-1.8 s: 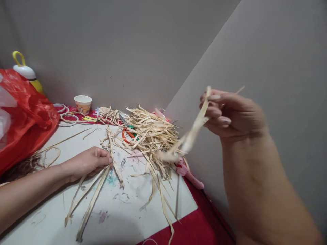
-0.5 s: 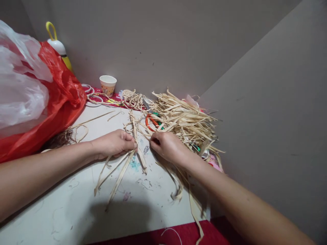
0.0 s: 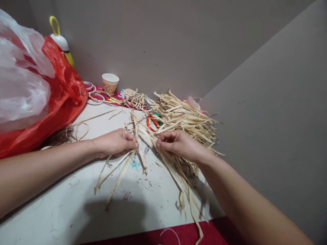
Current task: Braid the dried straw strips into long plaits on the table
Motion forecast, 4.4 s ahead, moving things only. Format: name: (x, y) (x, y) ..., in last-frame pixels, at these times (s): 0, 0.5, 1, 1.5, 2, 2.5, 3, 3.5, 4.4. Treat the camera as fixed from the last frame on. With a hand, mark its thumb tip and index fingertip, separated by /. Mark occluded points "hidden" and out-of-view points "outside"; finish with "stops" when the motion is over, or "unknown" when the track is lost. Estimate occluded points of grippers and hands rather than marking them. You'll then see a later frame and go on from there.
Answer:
wide curled straw strip: (173, 173) (175, 176) (176, 181) (177, 177) (141, 189) (150, 193) (150, 197) (150, 199) (158, 189)
right hand: (155, 146)/(158, 150) (161, 143)/(164, 149) (158, 151)/(156, 153) (172, 140)/(172, 141) (143, 153)/(146, 155) (143, 151)/(146, 154) (141, 152)/(145, 159) (141, 153)/(142, 152) (140, 150)/(143, 156)

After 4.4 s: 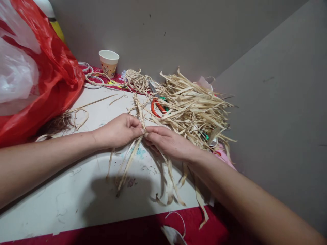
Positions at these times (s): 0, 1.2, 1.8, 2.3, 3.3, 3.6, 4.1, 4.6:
left hand: (147, 133)/(141, 140) (144, 135)/(139, 140) (153, 139)/(156, 145) (147, 144)/(151, 146) (146, 138)/(144, 146) (138, 135)/(140, 143) (147, 131)/(142, 140) (147, 133)/(138, 138)
right hand: (144, 137)/(147, 143) (142, 130)/(155, 141) (144, 132)/(157, 144) (141, 138)/(151, 150) (141, 134)/(144, 145) (141, 135)/(143, 145) (143, 135)/(143, 144) (145, 135)/(152, 142)

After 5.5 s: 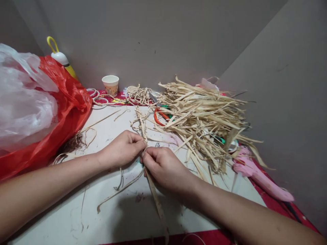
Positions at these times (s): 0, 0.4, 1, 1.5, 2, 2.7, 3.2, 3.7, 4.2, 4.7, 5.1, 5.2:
left hand: (147, 146)/(139, 155) (151, 145)/(147, 153) (154, 149)/(150, 156) (146, 147)/(142, 158) (139, 160)/(138, 160) (148, 204)/(150, 214) (148, 147)/(149, 155) (147, 149)/(146, 157) (148, 150)/(146, 158) (147, 150)/(140, 158) (150, 150)/(140, 156) (151, 150)/(142, 156)
right hand: (143, 154)/(147, 168) (142, 167)/(156, 181) (144, 146)/(152, 159) (147, 148)/(158, 159) (146, 146)/(163, 157) (144, 149)/(148, 157) (145, 150)/(151, 156) (146, 151)/(149, 161) (149, 153)/(152, 163) (152, 153)/(160, 163) (148, 164)/(155, 175) (148, 164)/(153, 175)

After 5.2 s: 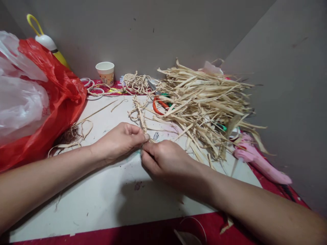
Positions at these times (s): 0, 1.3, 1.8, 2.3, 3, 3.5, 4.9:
right hand: (146, 154)/(151, 164) (221, 67)/(232, 89) (204, 111)/(195, 94) (200, 99)/(202, 97) (229, 74)/(224, 77) (229, 71)/(224, 74) (191, 116)/(189, 113)

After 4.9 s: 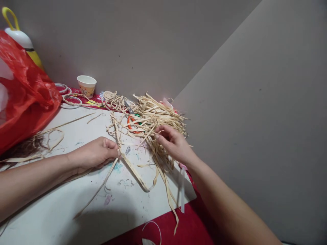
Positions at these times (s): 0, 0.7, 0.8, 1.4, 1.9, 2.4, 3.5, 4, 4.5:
long pale straw strip: (162, 144) (181, 165) (186, 167) (161, 174) (163, 176) (161, 174) (146, 158) (158, 171) (164, 187)
right hand: (155, 136)/(153, 134) (165, 151)/(162, 152) (169, 143)/(166, 150) (144, 144)/(150, 160) (144, 154)/(148, 162) (144, 152)/(150, 164) (154, 138)/(154, 138) (132, 149)/(133, 153) (144, 163)/(151, 168)

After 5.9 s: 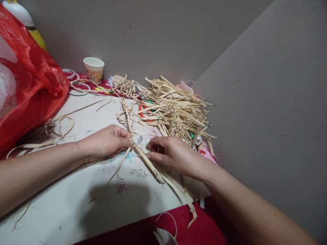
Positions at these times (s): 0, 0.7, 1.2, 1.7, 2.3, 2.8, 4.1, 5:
left hand: (134, 146)/(129, 148) (134, 146)/(129, 148) (135, 145)/(129, 150) (135, 144)/(128, 148) (134, 144)/(127, 148) (133, 145)/(126, 150) (136, 146)/(133, 151) (128, 143)/(127, 152)
right hand: (149, 155)/(151, 156) (152, 150)/(156, 153) (172, 155)/(174, 157) (162, 138)/(156, 131) (139, 147)/(148, 153) (133, 157)/(135, 165) (130, 140)/(134, 153) (127, 142)/(138, 149)

